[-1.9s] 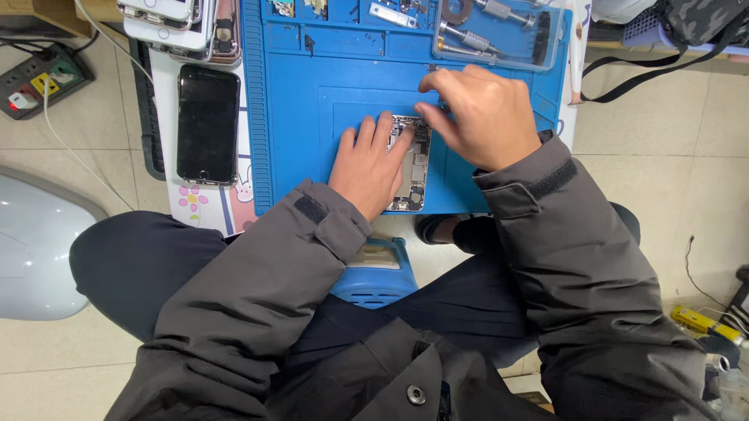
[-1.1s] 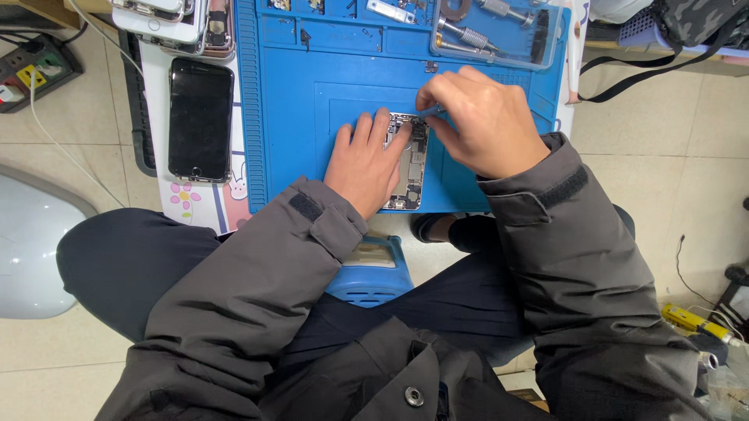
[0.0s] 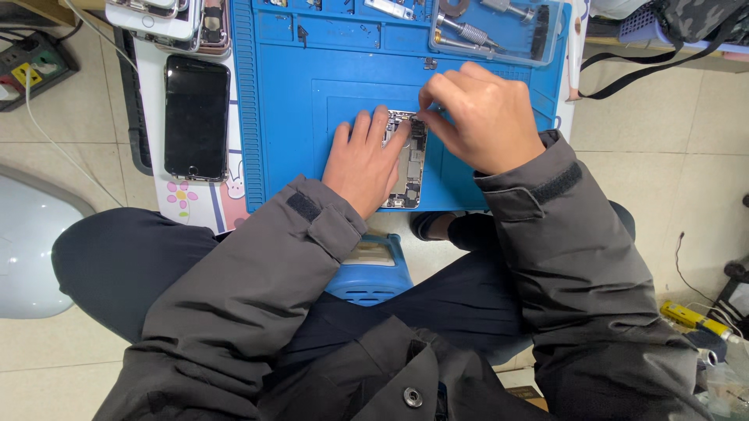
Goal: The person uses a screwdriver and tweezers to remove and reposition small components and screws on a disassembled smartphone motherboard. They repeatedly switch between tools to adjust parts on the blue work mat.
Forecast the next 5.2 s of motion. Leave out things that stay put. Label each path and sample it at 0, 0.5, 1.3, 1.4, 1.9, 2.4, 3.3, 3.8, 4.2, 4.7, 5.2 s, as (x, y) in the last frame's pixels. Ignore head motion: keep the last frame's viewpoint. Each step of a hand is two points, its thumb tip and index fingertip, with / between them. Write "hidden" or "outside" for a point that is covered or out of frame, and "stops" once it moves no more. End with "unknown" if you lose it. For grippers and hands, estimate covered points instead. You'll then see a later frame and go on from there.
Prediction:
metal tweezers: (434, 108) (431, 110) (440, 107) (442, 107) (445, 108) (443, 105) (442, 104) (450, 105) (491, 77) (496, 93) (496, 93)
blue precision screwdriver: hidden hidden hidden hidden hidden hidden hidden hidden hidden (516, 24) (499, 31)
left hand: (395, 156)/(405, 121) (395, 157)/(405, 122) (395, 159)/(406, 127) (396, 159)/(407, 127) (396, 159)/(407, 127) (397, 158)/(407, 126) (397, 159)/(407, 127) (397, 159)/(406, 127) (398, 158)/(408, 126) (411, 158)/(411, 116) (411, 159)/(410, 118)
right hand: (422, 103)/(428, 103) (437, 108)/(424, 102) (428, 120)/(430, 97) (431, 117)/(430, 100) (433, 119)/(433, 104) (436, 116)/(437, 102) (432, 111)/(430, 101) (432, 113)/(430, 99) (463, 80)/(472, 66) (512, 26)/(513, 12) (503, 23)/(500, 14)

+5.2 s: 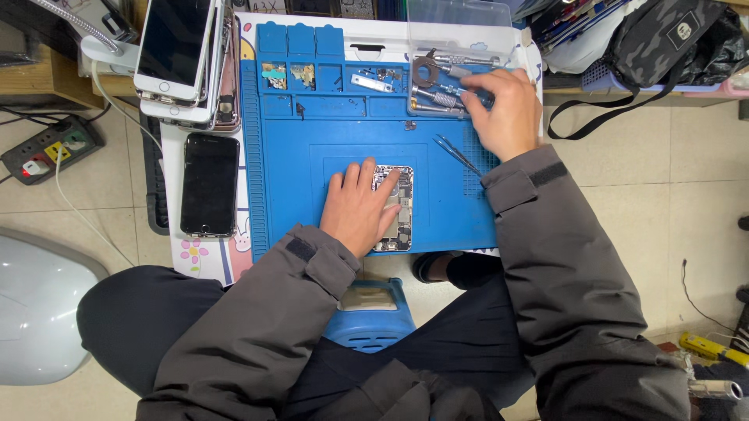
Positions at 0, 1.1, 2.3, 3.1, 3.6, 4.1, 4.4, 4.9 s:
silver precision screwdriver: (463, 74) (468, 149) (419, 159) (402, 157) (403, 162) (404, 167) (405, 164) hidden
right hand: (465, 90)/(462, 83) (451, 149)/(456, 142) (410, 166)/(413, 155) (401, 152)/(408, 153) (405, 148)/(400, 142) (415, 152)/(402, 142) (417, 159)/(408, 150) (415, 151)/(405, 150)

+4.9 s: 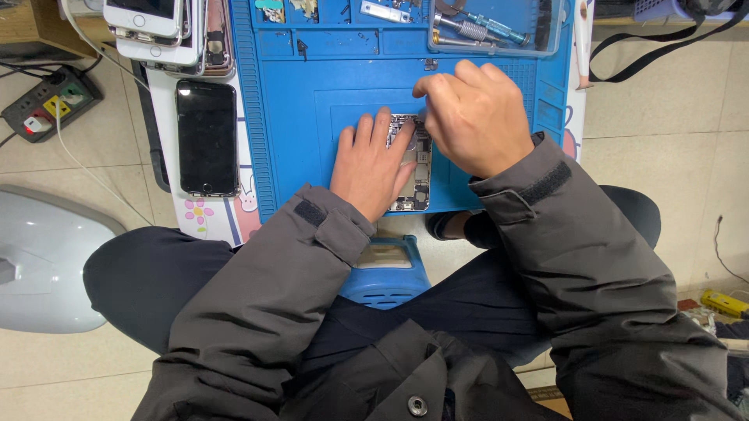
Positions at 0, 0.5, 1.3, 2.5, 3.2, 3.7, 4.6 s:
metal tweezers: (480, 96) (480, 96) (480, 96) (480, 96) (480, 96) (492, 106) (495, 101)
right hand: (438, 95)/(426, 94) (430, 103)/(416, 95) (431, 95)/(417, 82) (530, 18)/(522, 3) (517, 34)/(507, 25) (488, 102)/(492, 96) (471, 105)/(468, 103)

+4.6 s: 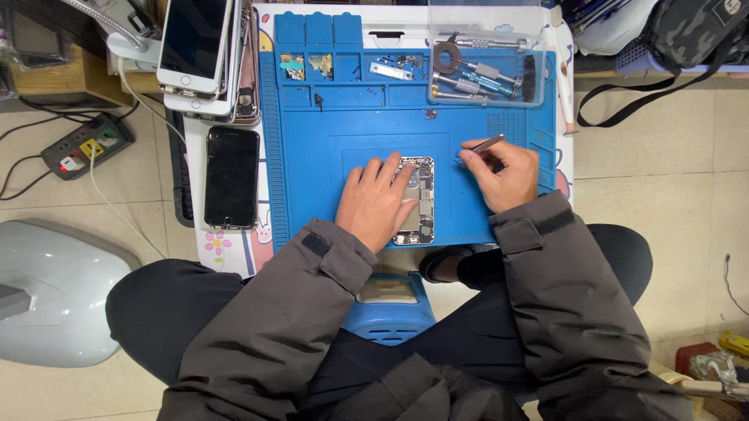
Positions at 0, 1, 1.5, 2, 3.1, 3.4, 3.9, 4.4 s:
metal tweezers: (482, 146) (447, 162) stops
right hand: (467, 149)/(464, 147) (431, 155)/(428, 159) stops

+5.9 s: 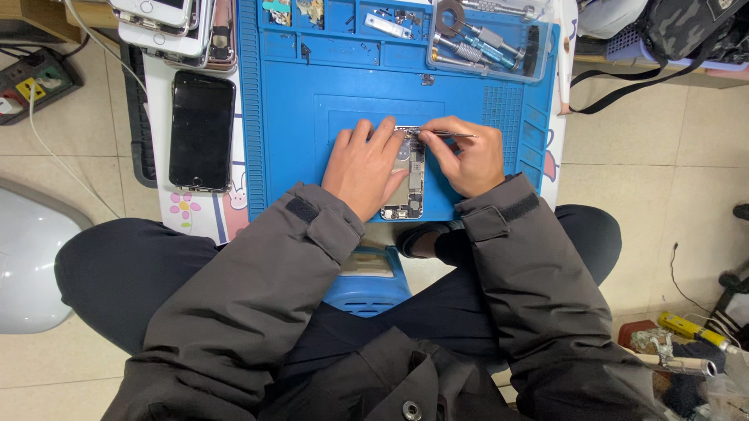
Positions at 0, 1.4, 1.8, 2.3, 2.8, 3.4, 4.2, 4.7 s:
metal tweezers: (446, 134) (456, 118) (451, 129) (453, 132) (444, 136) (483, 121) (457, 128) (457, 128)
right hand: (426, 128)/(424, 130) (430, 121)/(424, 129) (429, 126)/(426, 131) (430, 129)/(425, 132) (429, 128)/(422, 130) (459, 109)/(455, 110) (504, 54)/(502, 49) (516, 31)/(513, 31)

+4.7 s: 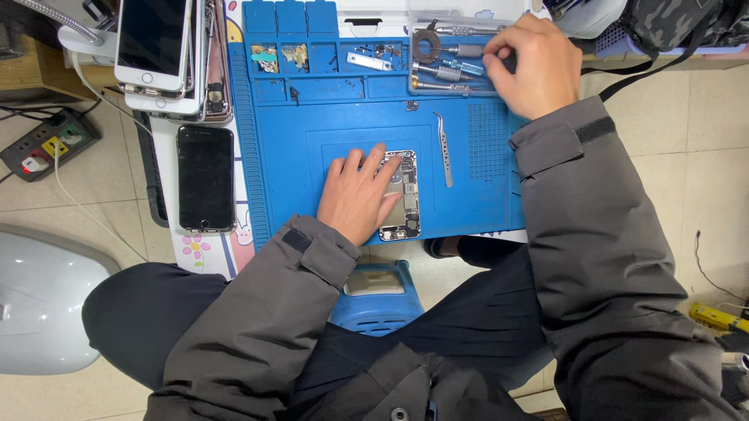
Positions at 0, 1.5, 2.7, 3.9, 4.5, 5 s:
silver precision screwdriver: (472, 50) (432, 129) hidden hidden hidden hidden
right hand: (490, 53)/(488, 53) (422, 136)/(424, 109) (395, 133)/(413, 134) (404, 134)/(400, 135) (397, 139)/(406, 133) (414, 133)/(407, 129)

